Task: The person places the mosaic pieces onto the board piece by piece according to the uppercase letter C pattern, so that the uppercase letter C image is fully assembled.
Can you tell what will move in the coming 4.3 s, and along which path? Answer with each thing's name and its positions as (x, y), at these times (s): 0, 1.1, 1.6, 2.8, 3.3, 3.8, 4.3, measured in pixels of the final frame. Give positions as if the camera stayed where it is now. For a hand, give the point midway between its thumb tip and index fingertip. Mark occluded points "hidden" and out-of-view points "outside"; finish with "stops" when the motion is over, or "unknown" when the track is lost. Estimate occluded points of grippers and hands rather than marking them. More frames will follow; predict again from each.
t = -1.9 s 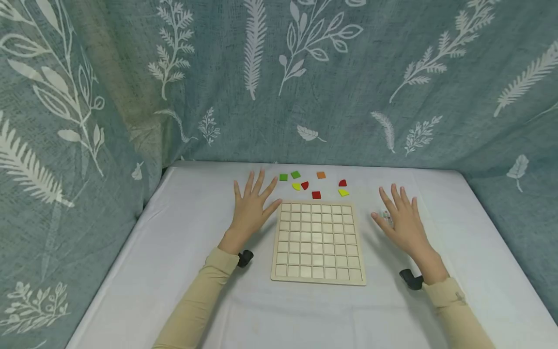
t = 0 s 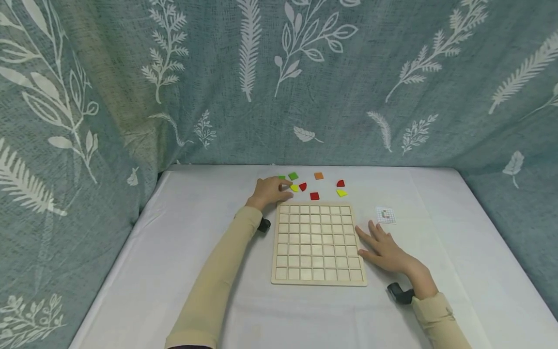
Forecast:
yellow quarter-circle tile: (295, 188) (296, 189) (291, 191) (290, 197) (294, 208) (298, 212) (298, 215)
left hand: (283, 189) (287, 190) (283, 192) (282, 199) (284, 209) (288, 213) (289, 215)

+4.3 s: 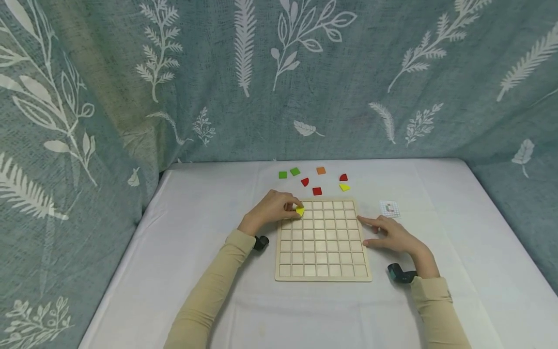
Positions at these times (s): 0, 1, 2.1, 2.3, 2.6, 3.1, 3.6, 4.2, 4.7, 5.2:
left hand: (291, 212) (289, 215) (295, 214) (295, 214) (295, 214) (296, 207) (298, 197) (304, 192) stops

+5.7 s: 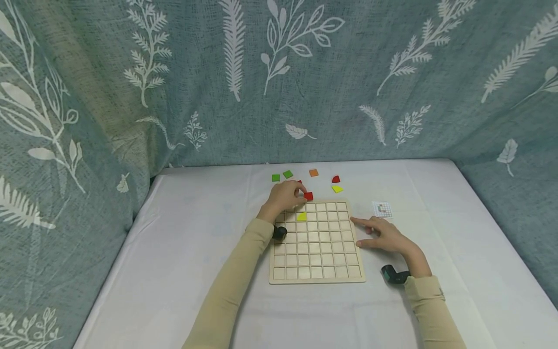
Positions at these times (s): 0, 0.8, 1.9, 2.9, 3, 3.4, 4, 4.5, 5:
red square tile: (309, 196) (309, 206) (312, 215) stops
left hand: (295, 196) (297, 206) (298, 215) (302, 216) (302, 216) (304, 213) (309, 202) (315, 196) (321, 193)

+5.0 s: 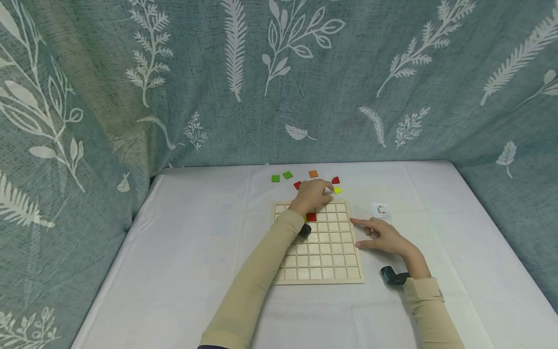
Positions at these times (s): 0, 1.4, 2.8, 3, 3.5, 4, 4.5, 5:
yellow quarter-circle tile: (337, 190) (336, 190) (330, 199) (328, 203) (325, 211) (322, 216) stops
left hand: (321, 194) (323, 190) (317, 199) (315, 202) (312, 211) (309, 216) (309, 216) (305, 213)

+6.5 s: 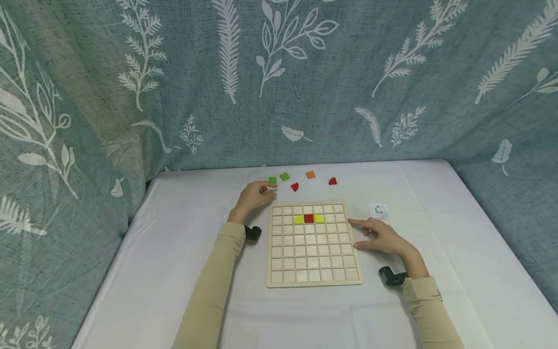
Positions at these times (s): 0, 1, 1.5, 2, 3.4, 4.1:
green square tile: (272, 179) (272, 179) (272, 180) (273, 182) (282, 192) (288, 202)
left hand: (266, 190) (263, 178) (261, 180) (261, 181) (270, 192) (276, 203)

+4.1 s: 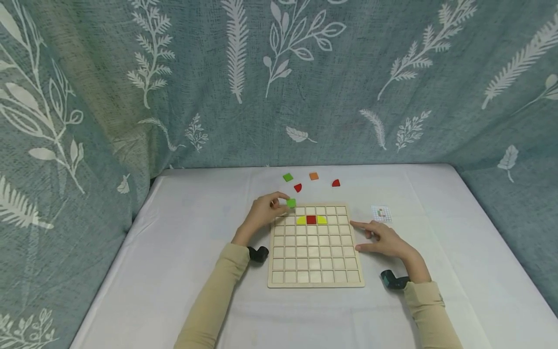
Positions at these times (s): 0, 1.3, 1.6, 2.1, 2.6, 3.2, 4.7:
green square tile: (291, 203) (299, 227) stops
left hand: (279, 203) (287, 225) (288, 226) (288, 228) (286, 222) (281, 210) (279, 185)

